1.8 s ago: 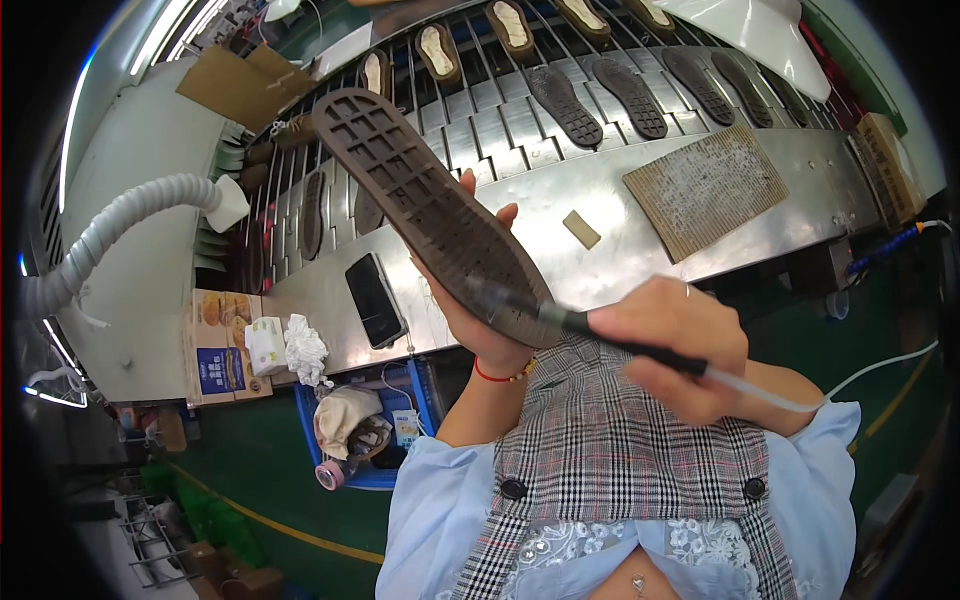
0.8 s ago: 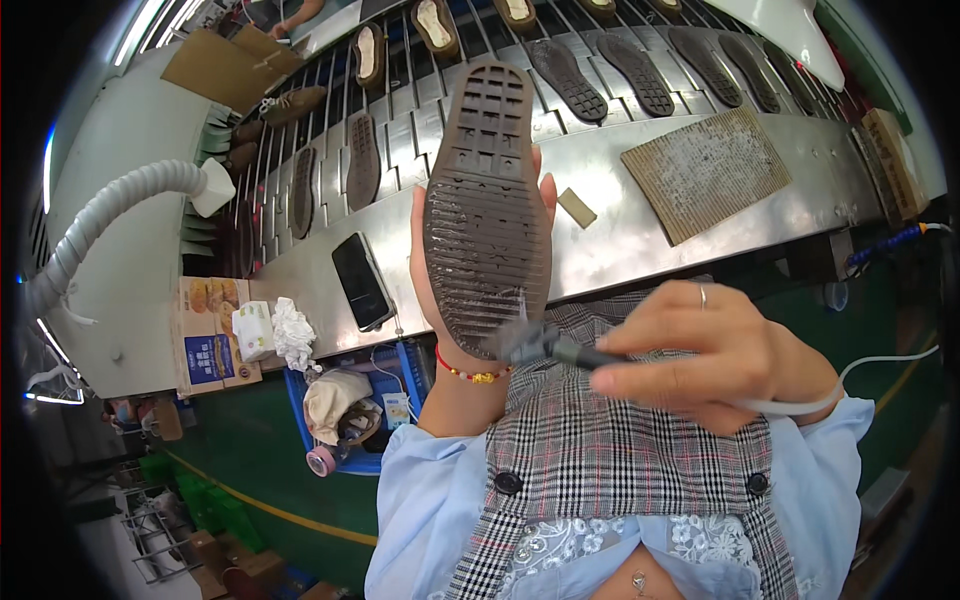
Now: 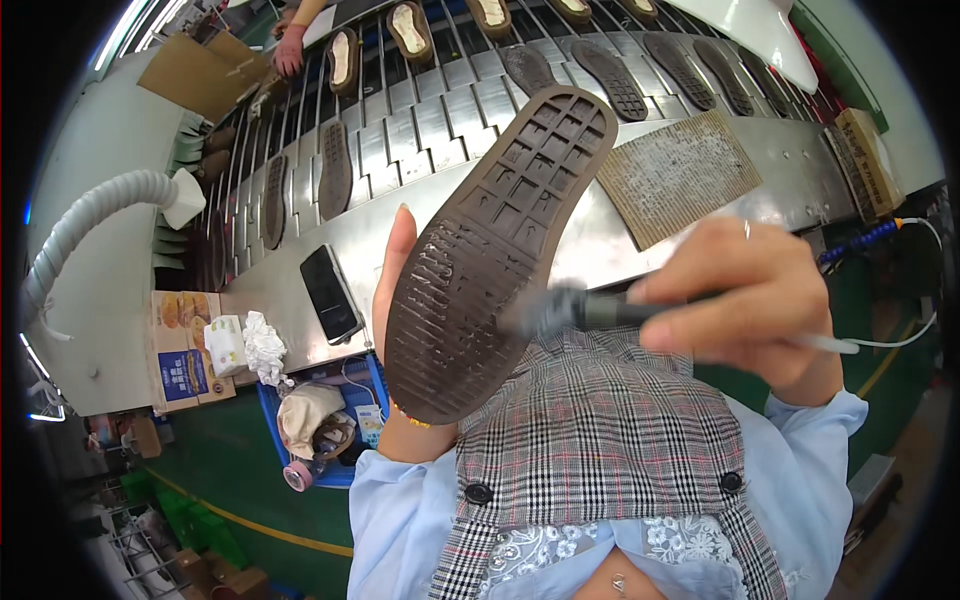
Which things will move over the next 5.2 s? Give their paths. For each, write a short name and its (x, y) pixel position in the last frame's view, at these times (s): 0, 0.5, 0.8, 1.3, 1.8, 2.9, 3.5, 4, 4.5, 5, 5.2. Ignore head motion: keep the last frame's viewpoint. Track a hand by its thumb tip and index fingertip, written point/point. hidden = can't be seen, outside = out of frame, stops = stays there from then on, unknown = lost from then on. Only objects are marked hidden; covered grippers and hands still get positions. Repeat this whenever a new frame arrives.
black glue brush with tube: (630, 312) (708, 219) (632, 213) (603, 286) (578, 338) (573, 365) (578, 404) (625, 392) (664, 318) (699, 329) (716, 305)
brown rubber shoe sole: (492, 255) (472, 259) (460, 238) (486, 222) (407, 199) (359, 203) (443, 209) (512, 226) (539, 246) (544, 259) (537, 260)
left hand: (395, 226)/(489, 199) (429, 278)/(466, 230) (430, 230)/(475, 201) (478, 240)/(528, 207) (409, 243)/(441, 169) (335, 233)/(364, 180) (393, 194)/(444, 154) (421, 198)/(542, 181) (432, 215)/(557, 207) (418, 238)/(544, 222) (409, 245)/(537, 232)
right hand: (698, 379)/(663, 359) (791, 308)/(747, 238) (712, 219)/(647, 188) (619, 318)/(605, 275) (591, 373)/(586, 328) (600, 399)/(580, 365) (627, 416)/(592, 400) (671, 410)/(643, 407) (713, 367)/(684, 366) (754, 344)/(726, 338) (770, 340)/(743, 323)

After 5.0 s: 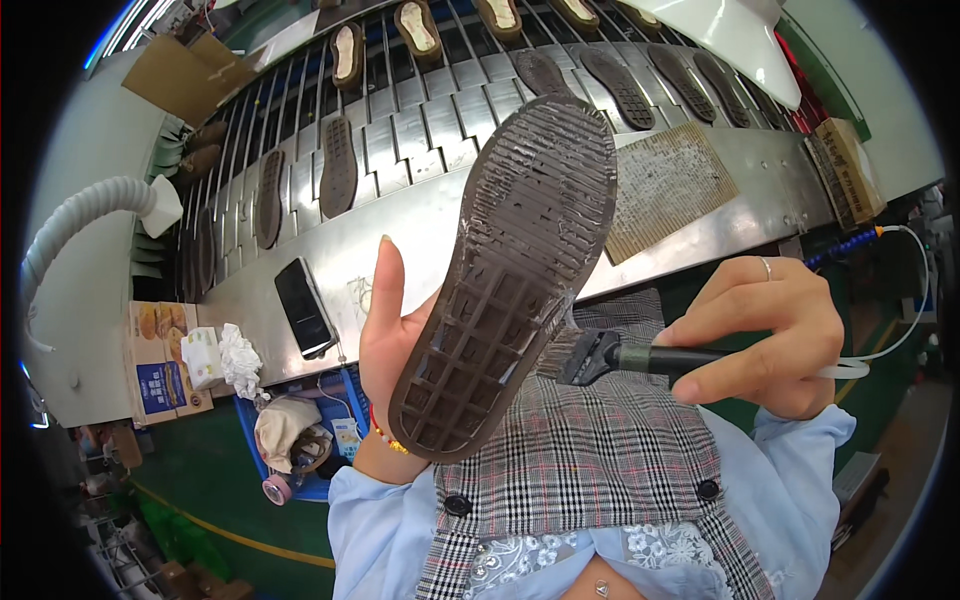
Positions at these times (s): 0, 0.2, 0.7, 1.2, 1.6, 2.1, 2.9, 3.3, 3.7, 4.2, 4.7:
black glue brush with tube: (660, 360) (679, 335) (605, 250) (645, 236) (655, 232) (630, 195) (512, 436) (512, 395) (528, 356) (548, 321) (597, 356)
brown rubber shoe sole: (510, 277) (505, 278) (496, 259) (462, 103) stops
brown rubber shoe sole: (338, 167) (338, 167) (338, 167) (338, 167) (347, 159) (397, 192) (351, 249) (337, 256) (386, 252) (433, 263) (447, 284)
left hand: (382, 260)/(505, 246) (373, 268)/(497, 257) (401, 237)/(504, 226) (377, 119)/(370, 125) (351, 181)/(334, 175) (348, 191)/(409, 147) (318, 281)/(356, 194) (279, 275)/(300, 189) (321, 229)/(380, 165) (377, 219)/(458, 189) (368, 245)/(458, 226)
right hand: (717, 375)/(688, 369) (735, 371)/(707, 354) (635, 249)/(610, 239) (693, 220)/(668, 225) (691, 220)/(668, 223) (692, 178)/(656, 183) (554, 441)/(535, 417) (552, 420)/(532, 391) (566, 412)/(535, 392) (604, 373)/(577, 358) (650, 367)/(628, 351)

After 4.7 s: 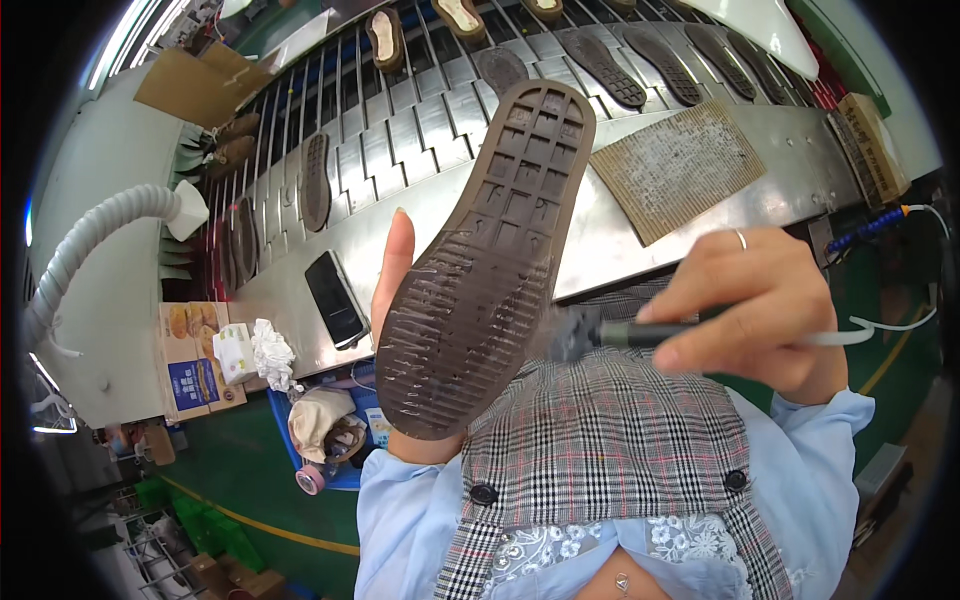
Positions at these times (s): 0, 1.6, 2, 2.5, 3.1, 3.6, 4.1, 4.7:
black glue brush with tube: (645, 334) (585, 317) (578, 351) (581, 337) (585, 360) (625, 367) (678, 312) (704, 206)
brown rubber shoe sole: (485, 262) (460, 182) (426, 191) (382, 198) (425, 211) (504, 236) (542, 256) (538, 253)
left hand: (400, 227)/(493, 203) (449, 234)/(483, 163) (413, 233)/(444, 164) (355, 254)/(380, 184) (362, 213)/(416, 161) (413, 206)/(538, 182) (416, 234)/(541, 218) (402, 248)/(531, 236)
right hand: (699, 345)/(677, 328) (606, 355)/(605, 323) (612, 374)/(603, 341) (607, 378)/(594, 340) (629, 405)/(605, 384) (687, 393)/(660, 399) (753, 367)/(716, 361) (762, 254)/(738, 223)

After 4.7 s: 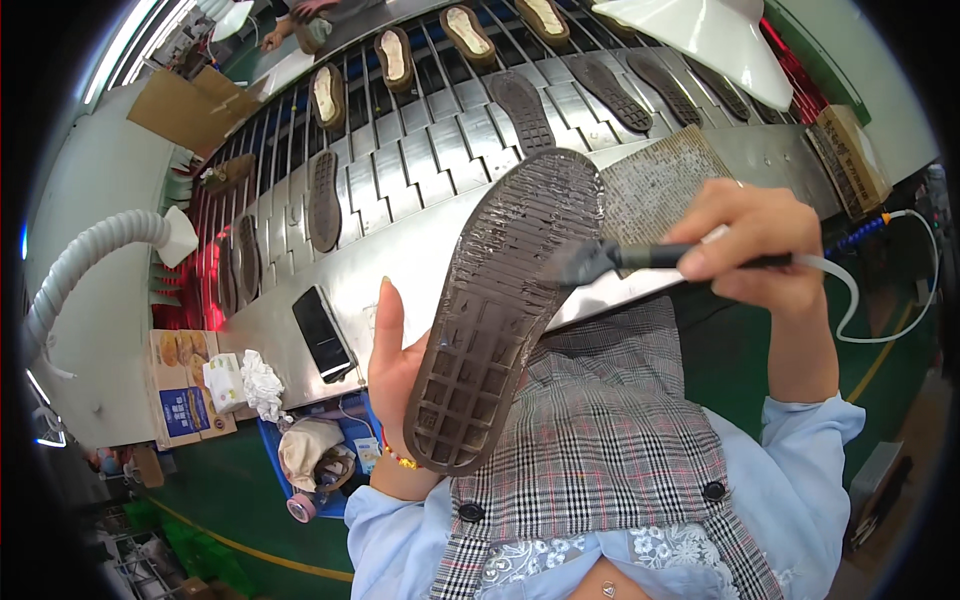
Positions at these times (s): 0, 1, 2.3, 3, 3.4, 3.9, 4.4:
black glue brush with tube: (660, 256) (627, 201) (509, 386) (508, 420) (518, 379) (556, 386) (610, 327)
brown rubber shoe sole: (502, 307) (430, 145) stops
brown rubber shoe sole: (324, 199) (344, 158) (334, 280) (376, 273) (419, 289) (442, 310) (435, 306)
left hand: (383, 295)/(500, 286) (340, 172)/(343, 172) (297, 325)/(308, 231) (302, 283)/(337, 207) (362, 255)/(429, 206) (371, 266)/(458, 236) (445, 320)/(462, 271)
right hand: (718, 299)/(694, 272) (676, 200)/(651, 192) (538, 442)/(515, 418) (553, 444)/(527, 428) (573, 425)/(544, 410) (616, 407)/(594, 391) (701, 351)/(665, 338)

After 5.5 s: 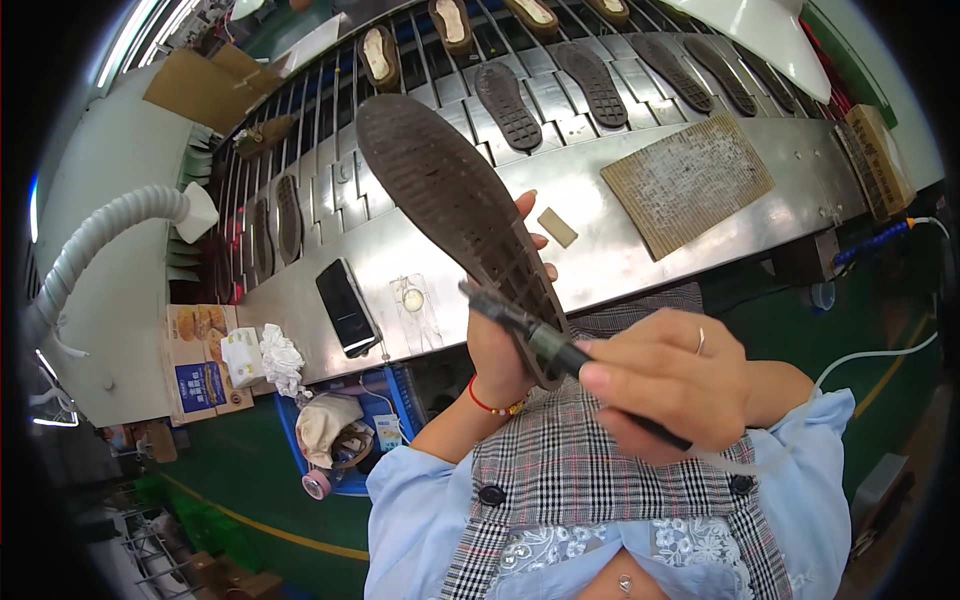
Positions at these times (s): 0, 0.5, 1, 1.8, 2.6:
black glue brush with tube: (573, 358) (569, 364) (553, 415) (584, 408) (631, 334)
brown rubber shoe sole: (465, 232) (388, 238) (354, 250) (459, 247) (512, 272)
left hand: (462, 260)/(506, 201) (378, 278)/(411, 192) (322, 278)/(345, 205) (406, 219)/(458, 181) (413, 245)/(529, 235)
right hand: (606, 379)/(594, 342) (601, 414)/(584, 381) (592, 427)/(574, 403) (639, 430)/(603, 417) (702, 396)/(671, 391)

